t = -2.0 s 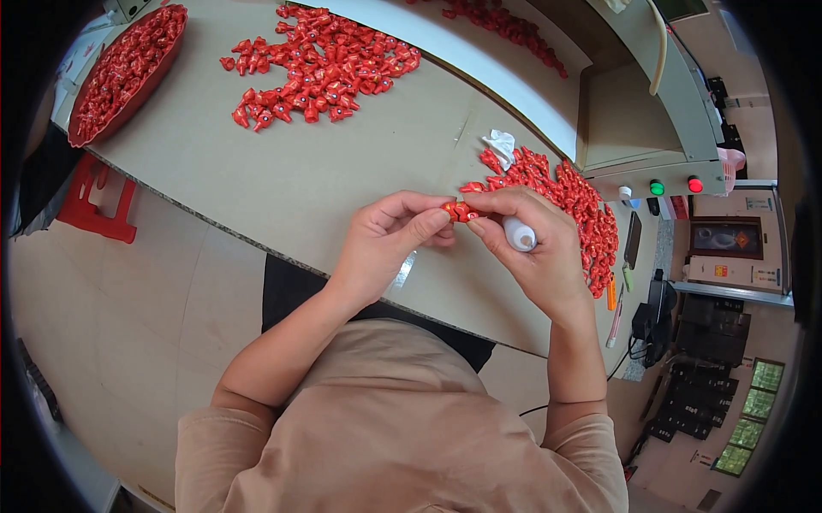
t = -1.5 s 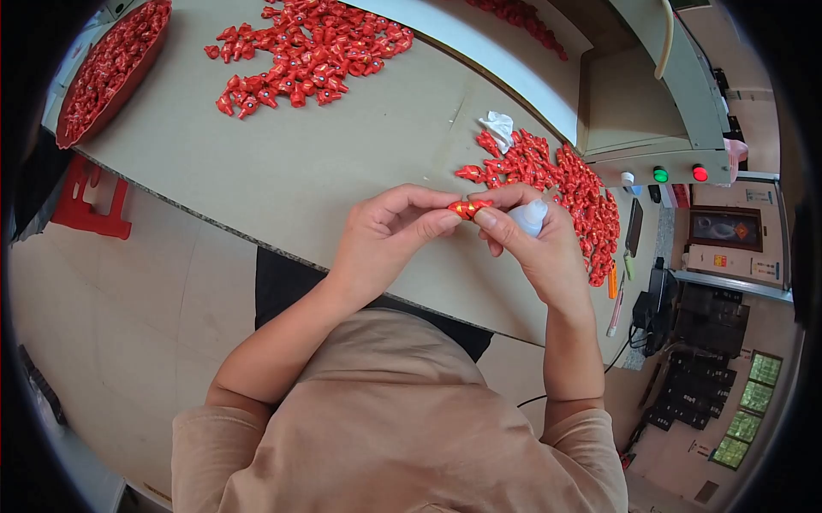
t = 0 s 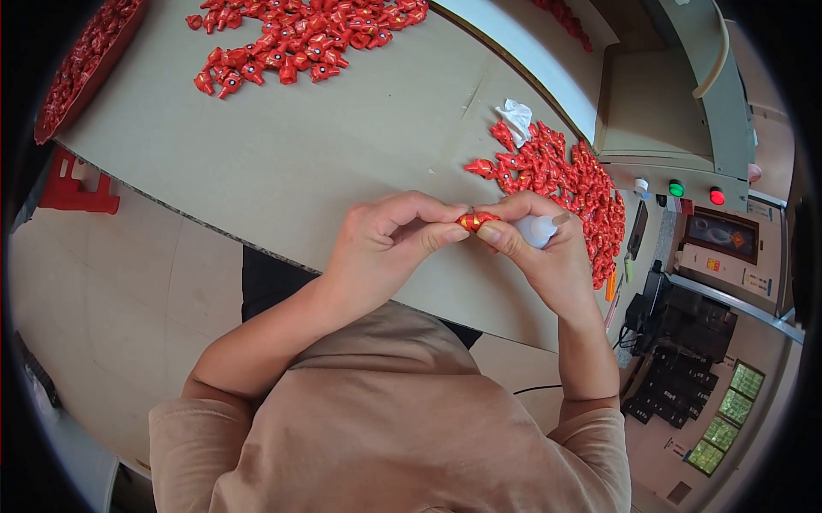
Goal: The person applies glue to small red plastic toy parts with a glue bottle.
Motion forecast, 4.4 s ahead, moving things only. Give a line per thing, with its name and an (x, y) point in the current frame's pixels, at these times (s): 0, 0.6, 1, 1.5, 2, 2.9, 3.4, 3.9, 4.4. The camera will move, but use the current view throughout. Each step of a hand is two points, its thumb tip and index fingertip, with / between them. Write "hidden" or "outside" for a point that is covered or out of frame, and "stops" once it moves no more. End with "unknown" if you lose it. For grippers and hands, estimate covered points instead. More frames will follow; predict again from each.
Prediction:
white glue bottle: (537, 231) (538, 231) (546, 237) (529, 232) (537, 228) (530, 254) (529, 253) (532, 238) (521, 232)
red plastic toy figure: (477, 222) (478, 221) (480, 219) (475, 206) (472, 204) (472, 227) (472, 226) (468, 213) (464, 205)
left hand: (458, 231)/(459, 218) (458, 233)/(461, 220) (457, 222)/(467, 211) (445, 201)/(456, 201) (452, 211)/(456, 203) (459, 235)/(458, 225) (459, 235)/(457, 223) (454, 223)/(455, 205) (447, 221)/(446, 193)
right hand: (486, 226)/(482, 225) (486, 226)/(482, 223) (503, 226)/(488, 211) (485, 219)/(486, 193) (492, 216)/(487, 195) (482, 239)/(484, 220) (480, 237)/(482, 217) (485, 226)/(485, 202) (475, 225)/(476, 193)

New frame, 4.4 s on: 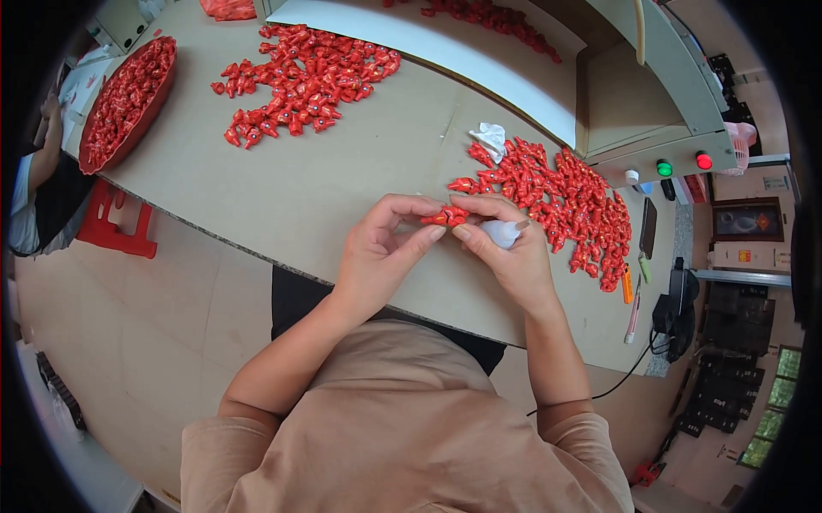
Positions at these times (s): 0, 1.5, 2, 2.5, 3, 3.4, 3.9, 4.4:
left hand: (434, 232)/(430, 209) (444, 225)/(449, 207) (438, 230)/(444, 213) stops
right hand: (459, 233)/(456, 206) (474, 230)/(465, 215) (466, 235)/(461, 223) stops

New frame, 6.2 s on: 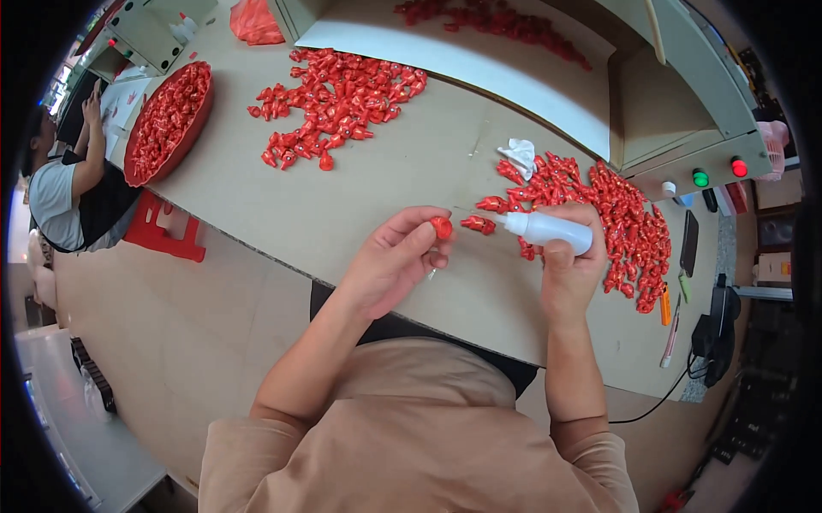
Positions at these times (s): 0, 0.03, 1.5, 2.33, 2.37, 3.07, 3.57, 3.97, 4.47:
white glue bottle: (550, 231) (547, 232) (512, 261) (517, 260) (517, 261) (528, 248) (580, 85) (578, 67) (534, 227)
red plastic toy head: (441, 228) (437, 227) (432, 240) (433, 238) (433, 238) (433, 231) (415, 239) (420, 245) (428, 231)
left hand: (420, 222)/(438, 211) (419, 223)/(438, 214) (414, 231)/(437, 235) (416, 234)/(433, 228) (417, 235)/(433, 228) (416, 238)/(423, 222) (396, 231)/(416, 232) (399, 241)/(418, 239) (407, 230)/(429, 221)
right hand: (546, 249)/(536, 223) (548, 250)/(539, 223) (481, 276)/(513, 246) (486, 268)/(519, 246) (485, 269)/(518, 246) (510, 255)/(532, 236) (558, 89)/(561, 89) (556, 67)/(557, 64) (490, 223)/(483, 205)

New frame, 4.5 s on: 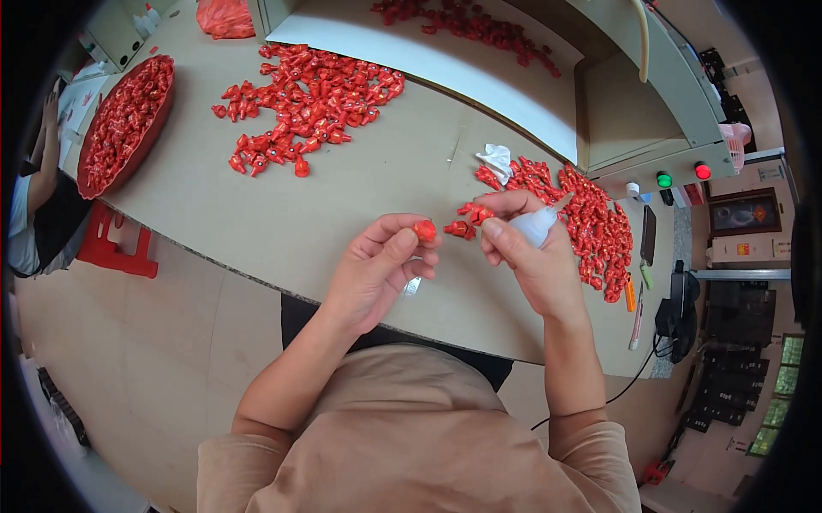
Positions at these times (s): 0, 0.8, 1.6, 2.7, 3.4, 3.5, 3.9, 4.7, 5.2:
white glue bottle: (533, 226) (506, 240) (508, 244) (507, 240) (503, 242) (503, 243) (506, 254) (505, 267) (484, 275)
red plastic toy head: (424, 231) (438, 239) (444, 252) (447, 253) (444, 245) (443, 239) (442, 241) (413, 214) (393, 201)
red plastic toy body: (479, 214) (450, 241) (455, 252) (458, 252) (455, 247) (457, 243) (458, 240) (427, 216) (412, 202)
red plastic toy head: (302, 168) (302, 168) (302, 168) (302, 168) (302, 168) (302, 168) (302, 168) (302, 168) (348, 212)
left hand: (402, 230)/(423, 220) (421, 242)/(431, 231) (435, 255)/(440, 249) (438, 260)/(443, 250) (437, 252)/(442, 241) (437, 250)/(443, 236) (425, 236)/(428, 245) (411, 215)/(400, 205) (309, 182)/(300, 172)
right hand: (491, 222)/(480, 204) (458, 243)/(458, 230) (463, 251)/(460, 248) (466, 250)/(462, 249) (466, 244)/(458, 242) (466, 240)/(457, 239) (480, 241)/(462, 238) (505, 244)/(467, 241) (459, 287)/(468, 267)

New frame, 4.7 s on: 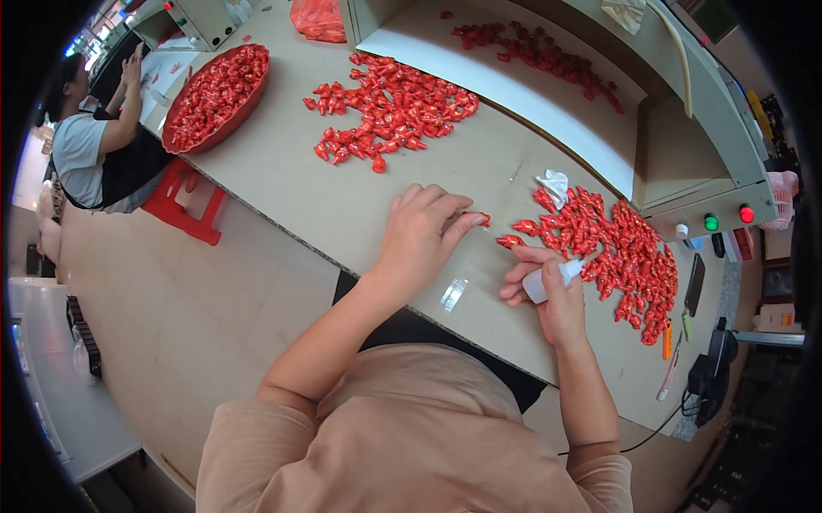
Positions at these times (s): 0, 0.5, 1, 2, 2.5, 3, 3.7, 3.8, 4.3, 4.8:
white glue bottle: (548, 280) (528, 283) (590, 245) (607, 254) (576, 268) stops
red plastic toy head: (473, 218) (456, 203) stops
red plastic toy body: (484, 221) (471, 206) stops
red plastic toy head: (379, 164) (415, 206) (467, 272) (494, 261) (495, 251) (494, 252) (494, 252) (496, 252) (496, 250) (498, 246)
left hand: (470, 218)/(463, 208) (385, 175)/(378, 165) (451, 254)/(466, 260) (480, 254)/(498, 261) (480, 239)/(498, 247) (479, 238)/(499, 248) (480, 245)/(495, 246) (480, 244)/(495, 245) (479, 247)/(493, 238) (478, 247)/(490, 231)
right hand: (551, 256)/(518, 251) (503, 290)/(515, 273) (610, 263)/(581, 234) (643, 257)/(605, 244) (563, 269)/(577, 256) (553, 268)/(568, 256) stops

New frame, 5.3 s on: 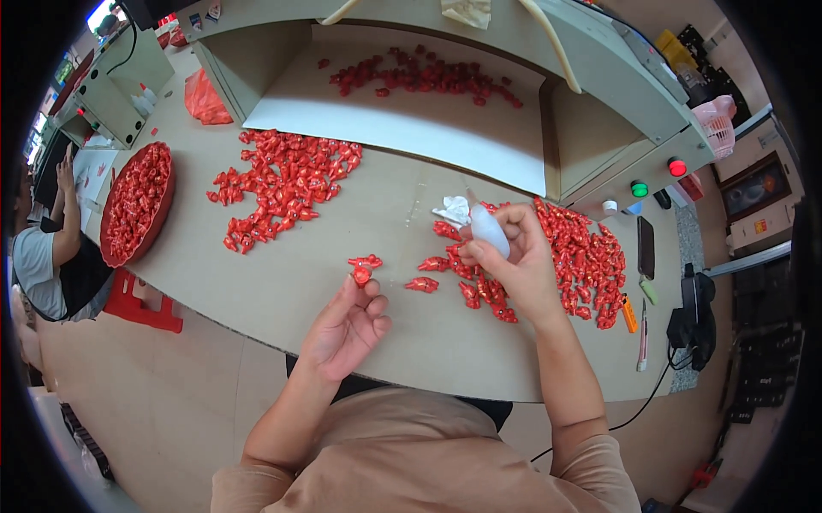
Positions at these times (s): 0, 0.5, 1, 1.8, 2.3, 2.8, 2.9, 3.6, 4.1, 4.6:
white glue bottle: (488, 231) (490, 99) (495, 162) (453, 284) (462, 294) (467, 300) (467, 294) (460, 298) (456, 296) (621, 228)
red plastic toy head: (361, 276) (378, 300) (384, 297) (398, 293) (412, 302) (415, 306) (417, 309) (411, 310) (403, 302) (384, 297)
red plastic toy body: hidden hidden (462, 152) (407, 288) (424, 300) (428, 302) (431, 304) (422, 306) (414, 297) (397, 293)
left hand: (346, 281)/(364, 273) (359, 296)/(376, 298) (367, 301)/(385, 289) (380, 300)/(395, 284) (399, 308)/(407, 295) (403, 312)/(410, 302) (405, 313)/(411, 304) (402, 318)/(407, 308) (394, 312)/(400, 301) (374, 298)/(385, 289)
right hand: (477, 239)/(490, 224) (481, 101)/(488, 93) (472, 149)/(468, 151) (413, 294)/(412, 276) (426, 307)/(427, 292) (429, 304)/(429, 293) (432, 305)/(431, 295) (423, 308)/(422, 302) (420, 302)/(421, 290) (608, 217)/(624, 212)

